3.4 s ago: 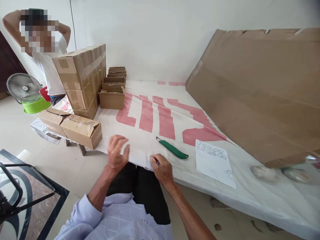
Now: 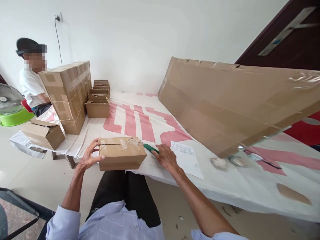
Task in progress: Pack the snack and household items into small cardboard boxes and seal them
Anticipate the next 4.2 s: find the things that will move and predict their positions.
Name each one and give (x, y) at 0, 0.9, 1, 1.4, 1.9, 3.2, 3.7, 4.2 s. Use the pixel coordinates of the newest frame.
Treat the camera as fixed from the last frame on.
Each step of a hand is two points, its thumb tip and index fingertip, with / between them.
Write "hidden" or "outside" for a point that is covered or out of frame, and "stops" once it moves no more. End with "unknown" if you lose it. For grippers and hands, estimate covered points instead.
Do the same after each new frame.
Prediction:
green utility knife: (152, 149) (152, 149) (152, 149) (152, 149) (152, 149) (153, 145) (151, 140) (155, 145)
left hand: (105, 157)/(103, 148) (106, 156)/(103, 147) (106, 154)/(103, 149) (104, 148)/(103, 150) (104, 148)/(102, 150) (107, 151)/(106, 141) (109, 151)/(106, 140) (112, 154)/(107, 139)
right hand: (153, 151)/(153, 148) (153, 153)/(154, 150) (153, 153)/(154, 150) (153, 153)/(154, 151) (153, 153)/(153, 150) (154, 149)/(151, 145) (151, 142)/(145, 146) (159, 147)/(153, 150)

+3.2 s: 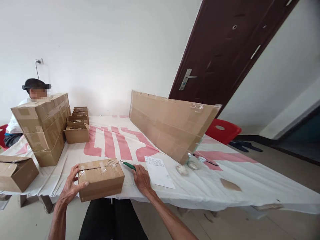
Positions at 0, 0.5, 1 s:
green utility knife: (130, 167) (124, 165) (130, 169)
right hand: (135, 170)/(132, 167) (128, 165)/(125, 169) (134, 169)/(132, 172)

